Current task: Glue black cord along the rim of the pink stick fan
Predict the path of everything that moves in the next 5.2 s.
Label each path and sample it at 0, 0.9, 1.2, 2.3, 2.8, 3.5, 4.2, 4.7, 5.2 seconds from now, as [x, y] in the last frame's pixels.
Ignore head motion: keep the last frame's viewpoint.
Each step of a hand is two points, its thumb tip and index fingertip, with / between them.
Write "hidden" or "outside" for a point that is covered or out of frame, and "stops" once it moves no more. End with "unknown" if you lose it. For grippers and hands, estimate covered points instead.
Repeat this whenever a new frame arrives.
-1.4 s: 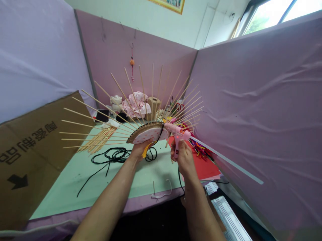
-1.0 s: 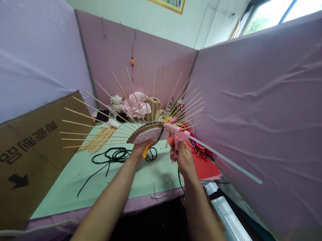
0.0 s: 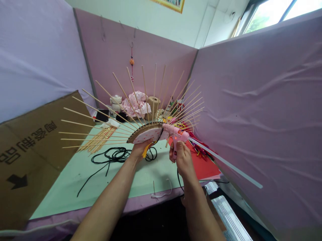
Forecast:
pink fan with wooden sticks: [149, 133] [149, 133] [150, 133] [146, 132] [143, 128] [138, 127] [143, 129] [148, 131] [149, 132]
pink hot glue gun: [176, 135] [177, 135] [177, 135] [177, 136] [180, 143] [173, 148] stops
black trim cord: [160, 135] [161, 135] [161, 135] [157, 135] [151, 133] [147, 136] [153, 119] [132, 126] [139, 125]
left hand: [153, 139]/[151, 134] [153, 139]/[151, 134] [154, 139]/[151, 135] [152, 137]/[149, 132] [146, 134]/[141, 130] [143, 132]/[139, 129] [147, 134]/[144, 133] [150, 135]/[149, 136] [152, 136]/[151, 138]
right hand: [179, 140]/[172, 149] [182, 140]/[171, 145] [181, 140]/[171, 146] [181, 141]/[169, 146] [180, 146]/[184, 144] [143, 141]/[146, 137] [136, 102]/[139, 103] [136, 101]/[135, 102] [158, 120]/[154, 118]

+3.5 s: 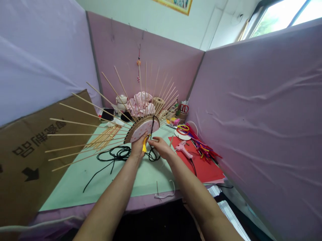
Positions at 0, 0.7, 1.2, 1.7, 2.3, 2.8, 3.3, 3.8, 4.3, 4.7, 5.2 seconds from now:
pink fan with wooden sticks: [143, 127] [147, 129] [153, 131] [153, 132] stops
black trim cord: [151, 136] [158, 119] [137, 126] [143, 125] [144, 125] stops
left hand: [148, 132]/[143, 129] [152, 134]/[148, 133] [155, 135]/[153, 136] [156, 136]/[155, 139] [157, 137]/[155, 138] [158, 137]/[156, 137] [158, 137]/[157, 137] stops
right hand: [147, 141]/[150, 138] [142, 102]/[145, 103] [142, 101]/[141, 102] [163, 120]/[159, 118] [161, 121]/[158, 120] [163, 120]/[158, 119] [163, 119]/[158, 116] [163, 120]/[163, 121] [166, 113]/[165, 114] [165, 125]/[161, 124] [164, 125]/[159, 122]

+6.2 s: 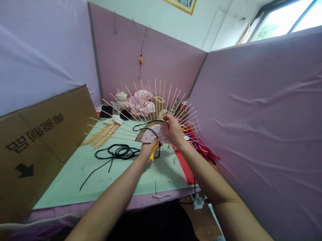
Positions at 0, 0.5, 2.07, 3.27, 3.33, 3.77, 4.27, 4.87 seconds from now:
pink fan with wooden sticks: [156, 132] [155, 132] [151, 128] [148, 127] [148, 126] [143, 124] stops
black trim cord: [148, 124] [147, 124] [144, 127] [157, 126] [161, 128] [143, 127] [152, 122] [151, 125]
left hand: [160, 139]/[158, 134] [160, 138]/[157, 133] [154, 134]/[151, 129] [154, 133]/[150, 128] [153, 133]/[149, 127] [148, 131]/[143, 126] [151, 132]/[147, 126] [147, 131]/[144, 128]
right hand: [166, 122]/[162, 117] [166, 123]/[160, 117] [166, 136]/[169, 135] [164, 128]/[163, 129] [170, 129]/[170, 130] [166, 137]/[164, 134] [155, 123]/[154, 123] [183, 146]/[185, 143]

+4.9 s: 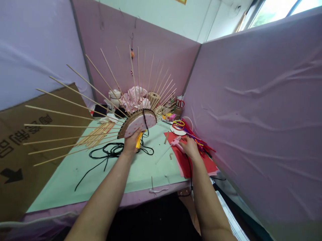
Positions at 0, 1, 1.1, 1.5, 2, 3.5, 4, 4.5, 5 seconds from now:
pink fan with wooden sticks: [138, 123] [143, 123] [144, 125] [143, 126] stops
pink hot glue gun: [178, 143] [177, 127] [177, 124] [168, 122] [167, 122] [166, 124] [165, 125] stops
black trim cord: [145, 121] [151, 124] [153, 124] [152, 124] [152, 125] stops
left hand: [142, 127]/[139, 125] [146, 130]/[144, 128] [148, 131]/[145, 128] stops
right hand: [179, 141]/[181, 138] [178, 131]/[171, 131] [177, 130]/[171, 131] [169, 127]/[164, 131] [167, 126]/[164, 132] [167, 129]/[164, 134] [166, 130]/[164, 134] [166, 130]/[163, 131] [165, 131]/[162, 133]

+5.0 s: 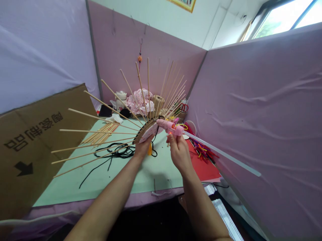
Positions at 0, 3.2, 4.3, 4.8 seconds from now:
black trim cord: [157, 130] [135, 120] [139, 123] [139, 124]
right hand: [170, 134]/[166, 136] [151, 120]/[148, 120] [160, 118]/[156, 113] [160, 122]/[154, 112]

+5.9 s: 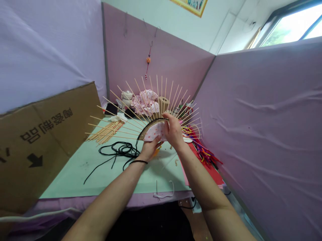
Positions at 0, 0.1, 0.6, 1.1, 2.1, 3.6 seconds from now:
black trim cord: [146, 125] [146, 125] [147, 127] [147, 126] [151, 131] [151, 129]
right hand: [166, 122]/[162, 114] [165, 124]/[160, 116] [162, 125]/[156, 117] [165, 126]/[162, 118] [165, 121]/[165, 123] [165, 123]/[161, 117]

